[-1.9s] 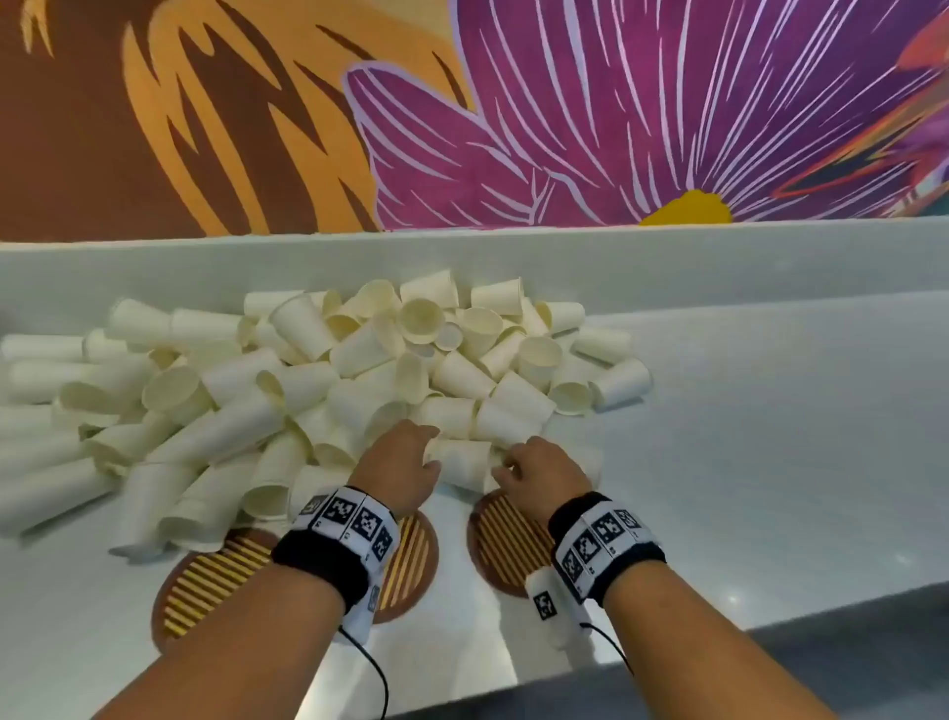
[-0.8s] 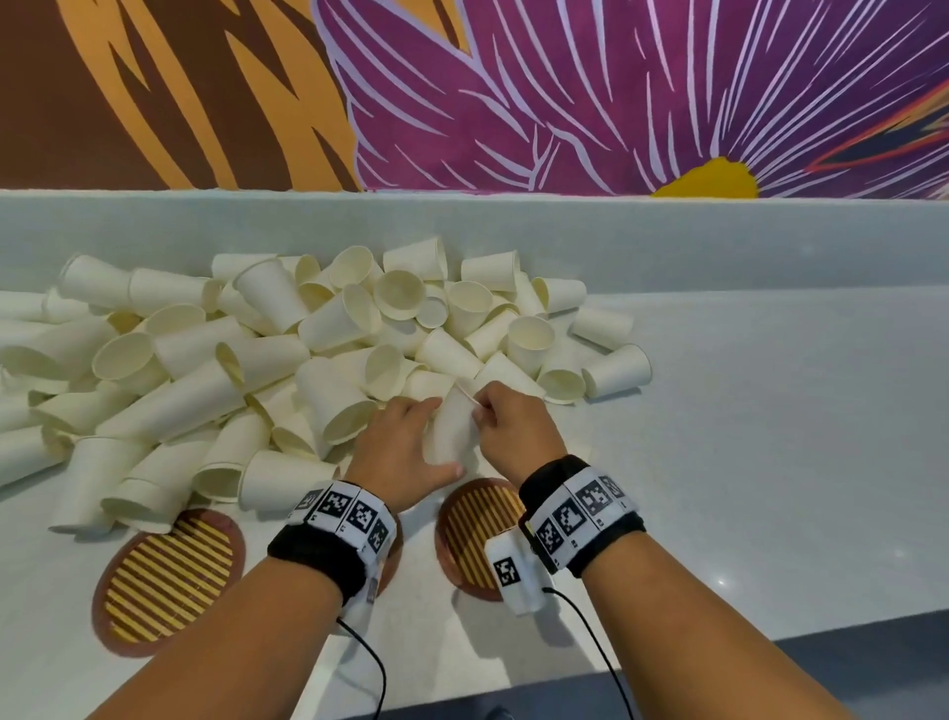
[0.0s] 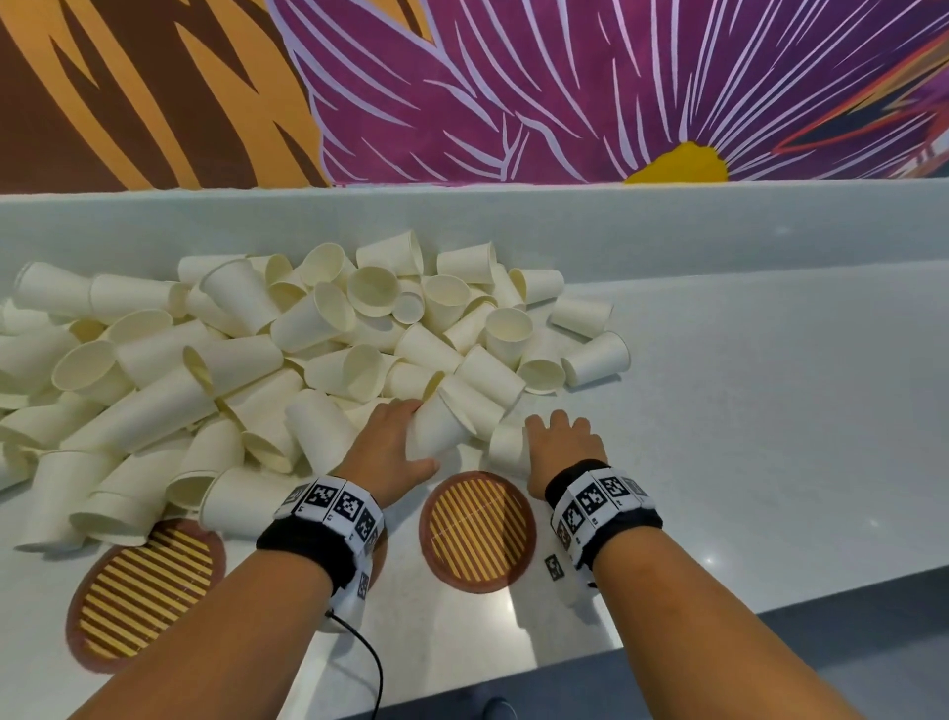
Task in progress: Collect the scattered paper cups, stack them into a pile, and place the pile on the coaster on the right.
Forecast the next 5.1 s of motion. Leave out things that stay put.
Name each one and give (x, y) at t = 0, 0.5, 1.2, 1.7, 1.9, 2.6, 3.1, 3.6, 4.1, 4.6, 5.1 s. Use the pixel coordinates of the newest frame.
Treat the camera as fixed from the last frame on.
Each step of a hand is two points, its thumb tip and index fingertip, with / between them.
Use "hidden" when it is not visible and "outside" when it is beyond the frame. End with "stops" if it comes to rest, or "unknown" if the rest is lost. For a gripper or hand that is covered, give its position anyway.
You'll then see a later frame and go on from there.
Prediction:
stack of white paper cups: (436, 426) (430, 428) (384, 411) (405, 410) (416, 407) (424, 404) (435, 397) (442, 391) (449, 386) (459, 395) (484, 376)
white paper cup: (541, 365) (541, 365) (541, 365) (541, 365) (541, 365) (541, 365) hidden hidden hidden (514, 365) (493, 348)
white paper cup: (507, 334) (507, 334) (507, 334) (507, 334) (507, 334) (507, 334) (511, 330) (515, 326) (458, 347) hidden hidden
white paper cup: (491, 377) (491, 377) (469, 373) (453, 370) (437, 354) hidden hidden hidden hidden hidden hidden
left hand: (440, 462)/(420, 403) (438, 464)/(420, 398) (405, 444)/(373, 404) (419, 447)/(383, 402) (430, 445)/(397, 400) (437, 444)/(400, 400) (452, 438)/(418, 396) (452, 433)/(418, 391) (467, 425)/(427, 389) (467, 438)/(431, 399) (499, 430)/(466, 387)
right hand: (537, 475)/(535, 426) (469, 431)/(442, 366) (432, 423)/(438, 379) (460, 345)/(462, 347) (452, 326)/(453, 333) (465, 407)/(462, 373) (467, 327)/(462, 333) (507, 362)/(505, 349) (481, 326)/(476, 340) (529, 384)/(519, 351) (514, 329)/(526, 352)

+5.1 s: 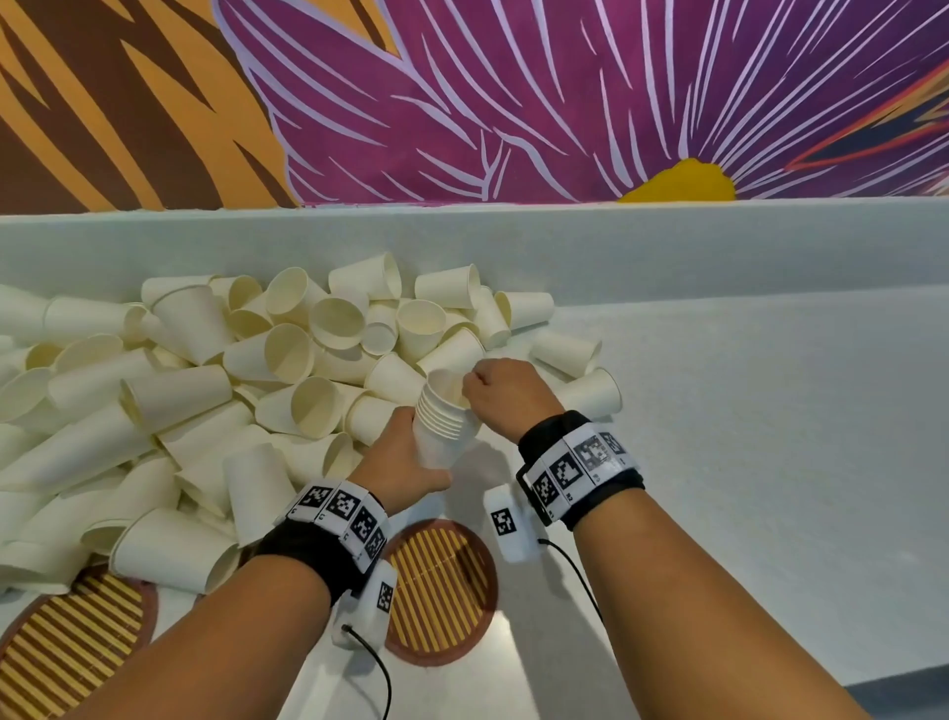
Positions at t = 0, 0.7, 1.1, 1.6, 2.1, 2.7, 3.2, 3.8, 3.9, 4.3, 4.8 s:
stack of white paper cups: (443, 420) (448, 434) (448, 444) (449, 416) (440, 422) (412, 446) (401, 503) (421, 565) (422, 562) (442, 555) (465, 542)
white paper cup: (590, 395) (541, 430) (487, 383) hidden hidden hidden hidden hidden hidden hidden hidden
white paper cup: (565, 350) (565, 350) (565, 350) (537, 362) (484, 365) hidden hidden hidden hidden hidden hidden
left hand: (458, 480)/(429, 428) (444, 484)/(423, 424) (444, 496)/(416, 444) (449, 468)/(421, 423) (442, 471)/(415, 419) (416, 493)/(401, 418) (403, 515)/(385, 448) (413, 600)/(408, 537) (407, 599)/(407, 541) (424, 586)/(427, 530) (443, 575)/(441, 523)
right hand: (477, 370)/(488, 397) (560, 399)/(554, 395) (523, 343)/(506, 331) (553, 379)/(548, 359) (521, 339)/(506, 332) (453, 465)/(427, 385) (418, 549)/(426, 470) (397, 612)/(436, 532) (400, 612)/(440, 532) (422, 604)/(458, 526) (439, 597)/(476, 521)

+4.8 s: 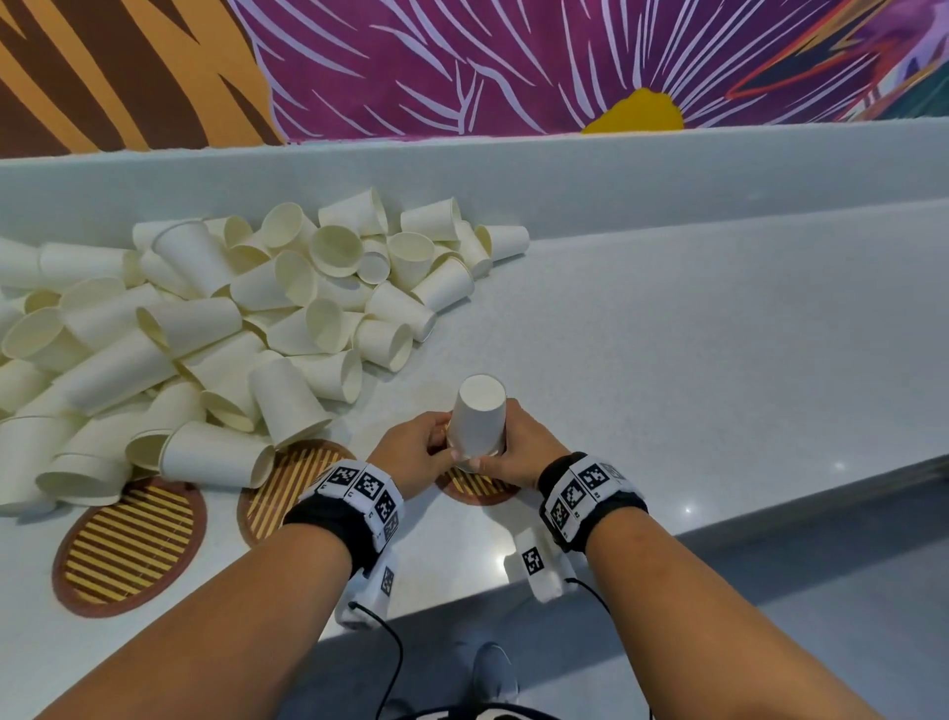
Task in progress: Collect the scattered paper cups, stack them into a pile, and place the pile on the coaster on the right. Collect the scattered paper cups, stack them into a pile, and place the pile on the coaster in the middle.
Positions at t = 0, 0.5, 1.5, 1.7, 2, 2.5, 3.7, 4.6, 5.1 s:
stack of white paper cups: hidden (286, 399) (286, 399) (286, 399) (286, 399) (286, 399) (263, 383) (259, 369) (264, 367)
white paper cup: hidden hidden hidden hidden hidden hidden hidden (309, 378) (297, 339)
left hand: (461, 450)/(452, 414) (434, 479)/(429, 441) (270, 462)/(272, 429) (242, 458)/(251, 423) (233, 459)/(250, 421) (286, 445)/(262, 368) (262, 423)/(233, 377) (255, 403)/(215, 358) (251, 404)/(222, 357)
right hand: (460, 464)/(483, 409) (488, 474)/(496, 473) (332, 445)/(338, 439) (320, 436)/(319, 418) (315, 435)/(320, 405) (298, 366)/(303, 367) (287, 318)/(273, 315) (335, 362)/(330, 348) (327, 317)/(325, 301)

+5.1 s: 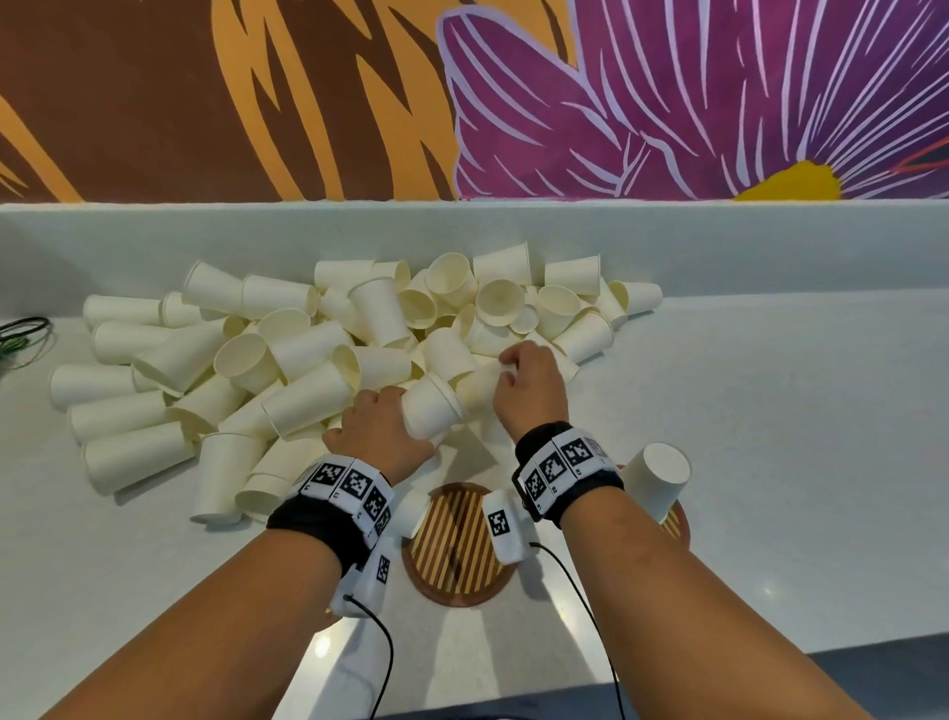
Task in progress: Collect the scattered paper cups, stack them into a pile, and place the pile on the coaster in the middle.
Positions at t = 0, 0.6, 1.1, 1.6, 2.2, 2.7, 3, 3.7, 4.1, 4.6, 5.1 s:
stack of white paper cups: (430, 407) (440, 391) (439, 395) (427, 395) (415, 389) (414, 391) (425, 394) (421, 389) (425, 391) (439, 409) (500, 413)
white paper cup: hidden (496, 380) (516, 370) (460, 363) hidden hidden hidden hidden hidden hidden hidden
white paper cup: hidden hidden hidden hidden (469, 384) (460, 377) (456, 354) hidden hidden hidden hidden
white paper cup: hidden hidden hidden hidden hidden hidden hidden (481, 383) (464, 342) hidden hidden
left hand: (428, 445)/(400, 395) (452, 436)/(419, 414) (442, 441)/(413, 401) (439, 436)/(408, 399) (428, 431)/(388, 396) (421, 433)/(383, 394) (431, 437)/(399, 393) (426, 438)/(395, 396) (422, 435)/(392, 385) (429, 453)/(421, 383) (501, 433)/(478, 365)
right hand: (509, 370)/(506, 354) (526, 401)/(524, 386) (541, 369)/(539, 336) (502, 377)/(475, 336) (494, 379)/(481, 367) (489, 366)/(490, 345) (490, 334)/(475, 309) (485, 401)/(485, 378) (511, 327)/(494, 302) (467, 448)/(448, 361) (520, 455)/(544, 389)

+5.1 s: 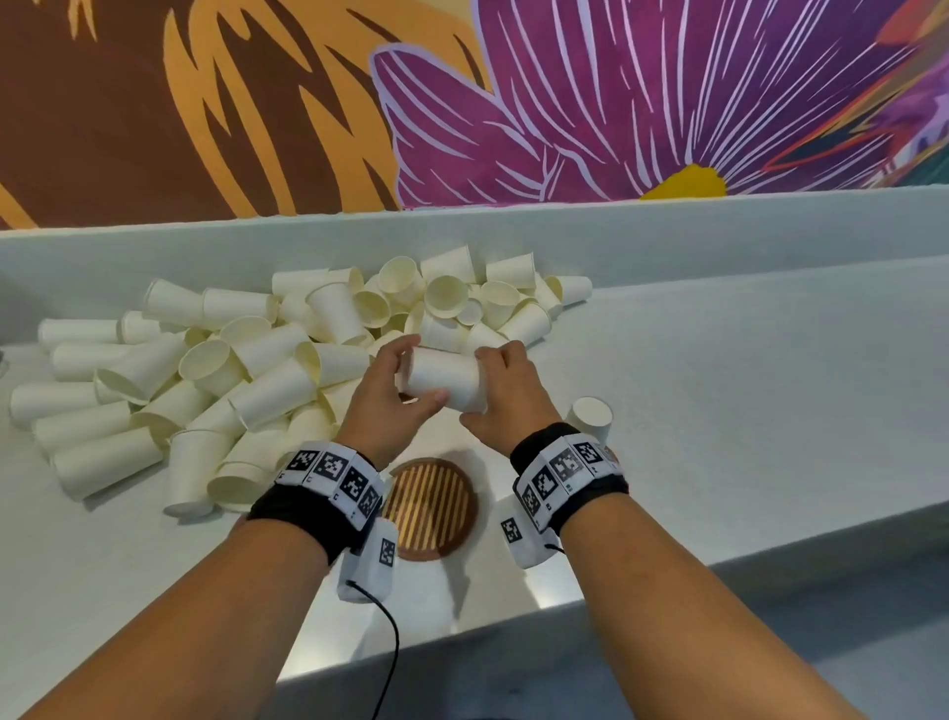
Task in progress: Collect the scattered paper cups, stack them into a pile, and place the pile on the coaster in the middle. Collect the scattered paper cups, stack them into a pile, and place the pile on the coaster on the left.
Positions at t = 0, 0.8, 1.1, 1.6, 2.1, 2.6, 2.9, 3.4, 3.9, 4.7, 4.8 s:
stack of white paper cups: (589, 422) (589, 422) (583, 446) (595, 430) (597, 421) (599, 421) (608, 408) stops
stack of white paper cups: (443, 379) (587, 404) (588, 423) (601, 413) (603, 407) (605, 407) (610, 400) stops
left hand: (444, 393)/(420, 337) (582, 413)/(573, 372) (573, 439)/(563, 412) (578, 432)/(561, 414) (582, 429)/(563, 414) (543, 457)/(535, 442) (495, 450)/(492, 436) (408, 394)/(409, 379) (386, 344)/(383, 331) (432, 313)/(409, 270) (425, 312)/(400, 280)
right hand: (464, 414)/(480, 357) (564, 440)/(588, 414) (566, 466)/(588, 429) (576, 451)/(601, 421) (587, 454)/(607, 428) (578, 460)/(588, 467) (535, 450)/(553, 449) (452, 386)/(458, 376) (446, 322)/(447, 309) (438, 271)/(427, 266) (440, 278)/(425, 273)

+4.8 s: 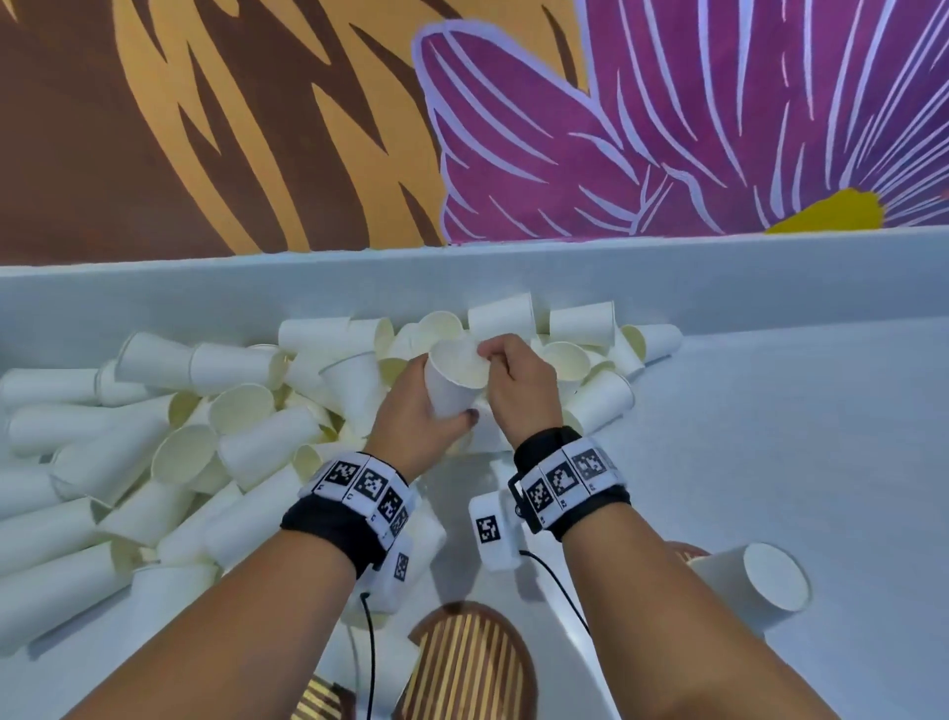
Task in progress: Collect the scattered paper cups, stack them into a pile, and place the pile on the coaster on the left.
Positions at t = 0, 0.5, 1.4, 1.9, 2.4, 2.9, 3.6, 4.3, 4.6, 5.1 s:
stack of white paper cups: (455, 376) (417, 393) (454, 470) (432, 456) (425, 418) (440, 419) (426, 405) (413, 393) stops
white paper cup: hidden (515, 396) (508, 381) (483, 391) (439, 379) hidden hidden hidden hidden hidden
white paper cup: hidden hidden hidden hidden hidden (479, 366) (453, 360) hidden hidden hidden
left hand: (479, 409)/(446, 359) (448, 423)/(398, 392) (450, 527)/(449, 448) (435, 508)/(417, 450) (449, 450)/(415, 413) (458, 472)/(427, 409) (446, 444)/(411, 418) (437, 439)/(395, 390) stops
right hand: (502, 361)/(480, 351) (470, 490)/(438, 467) (499, 402)/(482, 410) (527, 382)/(520, 381) (475, 370)/(451, 359) (502, 368)/(481, 338) (498, 350)/(477, 341) (481, 455)/(464, 433) (474, 463)/(447, 443) (484, 456)/(469, 423)

